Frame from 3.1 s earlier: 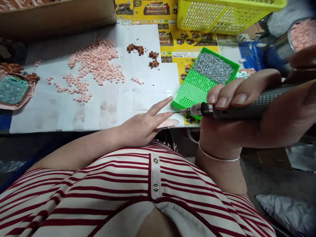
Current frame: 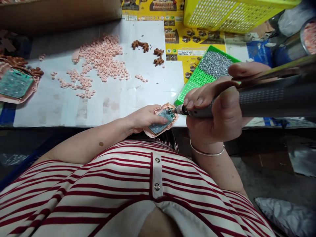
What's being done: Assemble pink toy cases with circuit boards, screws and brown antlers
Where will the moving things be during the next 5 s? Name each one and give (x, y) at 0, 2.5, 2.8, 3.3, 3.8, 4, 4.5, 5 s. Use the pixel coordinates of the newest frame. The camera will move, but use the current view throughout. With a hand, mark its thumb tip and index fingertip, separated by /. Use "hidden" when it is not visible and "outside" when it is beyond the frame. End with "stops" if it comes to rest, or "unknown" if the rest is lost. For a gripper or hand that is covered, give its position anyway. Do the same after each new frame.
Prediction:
pink toy case with circuit board: (162, 120) (161, 101) stops
grey electric screwdriver: (254, 100) (276, 73) (260, 69) (258, 70) (257, 71) (257, 67) (257, 73) (253, 71)
left hand: (173, 123)/(172, 119) (172, 99)/(170, 93) stops
right hand: (220, 99)/(223, 75) (245, 61)/(247, 53) (223, 64)/(233, 56) (227, 65)/(231, 58) (228, 62)/(234, 58) (230, 58)/(233, 57) (230, 67)/(237, 59) (224, 62)/(232, 59)

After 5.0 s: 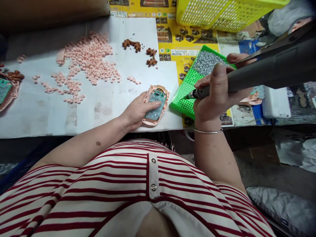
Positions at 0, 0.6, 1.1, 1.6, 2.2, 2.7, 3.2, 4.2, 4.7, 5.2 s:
pink toy case with circuit board: (156, 105) (155, 105) (154, 103) (154, 104) (154, 104) (154, 105) (157, 108) (110, 102) (112, 102) (110, 98)
grey electric screwdriver: (247, 78) (246, 79) (243, 99) (240, 127) (227, 122) (222, 118) (225, 141) (245, 132) stops
brown toy antlers: (152, 57) (152, 57) (152, 57) (152, 57) (152, 57) (152, 57) (152, 57) (152, 57) (148, 54) (132, 98)
left hand: (167, 104)/(164, 95) (166, 103)/(163, 94) (163, 100)/(162, 93) (162, 102)/(160, 95) (164, 102)/(161, 96) (166, 104)/(162, 98) (165, 106)/(164, 101) (112, 96)/(116, 89) (111, 97)/(117, 91) (110, 92)/(115, 85)

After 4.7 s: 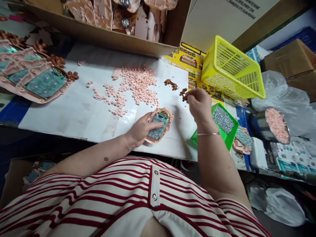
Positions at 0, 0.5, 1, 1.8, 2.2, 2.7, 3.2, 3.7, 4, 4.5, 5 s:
pink toy case with circuit board: (159, 126) (157, 122) (158, 124) (163, 132) (163, 131) (162, 133) (162, 133) (162, 134) stops
brown toy antlers: (184, 95) (170, 125) (177, 118) (179, 118) (178, 118) (176, 119) (177, 119) (175, 120) (176, 122) stops
left hand: (166, 124)/(163, 117) (164, 119)/(163, 112) (167, 123)/(164, 115) (173, 134)/(171, 123) (174, 133)/(171, 123) (172, 134)/(171, 126) (173, 135)/(171, 126) (172, 137)/(171, 127) (172, 139)/(172, 129) stops
right hand: (186, 98)/(183, 96) (172, 125)/(172, 122) (176, 125)/(177, 121) (182, 125)/(184, 121) (180, 125)/(183, 121) (178, 126)/(181, 122) (176, 126)/(177, 122) (177, 126)/(177, 123) (178, 128)/(178, 125) (178, 130)/(178, 126) (177, 125)/(177, 126)

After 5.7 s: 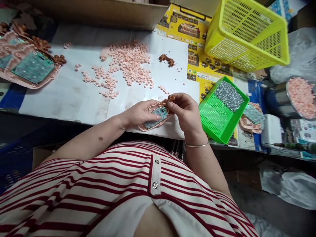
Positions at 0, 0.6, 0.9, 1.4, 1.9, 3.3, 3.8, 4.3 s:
pink toy case with circuit board: (156, 116) (155, 115) (155, 115) (153, 114) (154, 115) hidden (19, 68) (19, 68)
brown toy antlers: (168, 103) (168, 102) (169, 103) (167, 103) (169, 103) hidden (38, 48) (38, 48)
left hand: (164, 120)/(165, 111) (167, 120)/(164, 108) (167, 118)/(164, 107) (165, 117)/(164, 110) (166, 117)/(164, 109) outside unknown
right hand: (167, 103)/(170, 100) (178, 102)/(171, 100) (189, 97)/(174, 101) (187, 100)/(172, 105) (195, 99)/(175, 104) (170, 100)/(164, 108) (173, 98)/(168, 110) (172, 104)/(166, 110)

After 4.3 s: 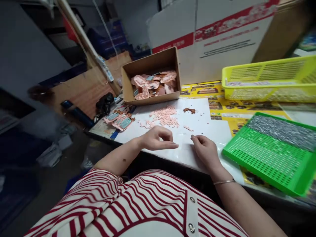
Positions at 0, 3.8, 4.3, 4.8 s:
right hand: (190, 135)/(191, 142) (205, 151)/(211, 160) (178, 132)/(182, 135) (137, 131)/(141, 133)

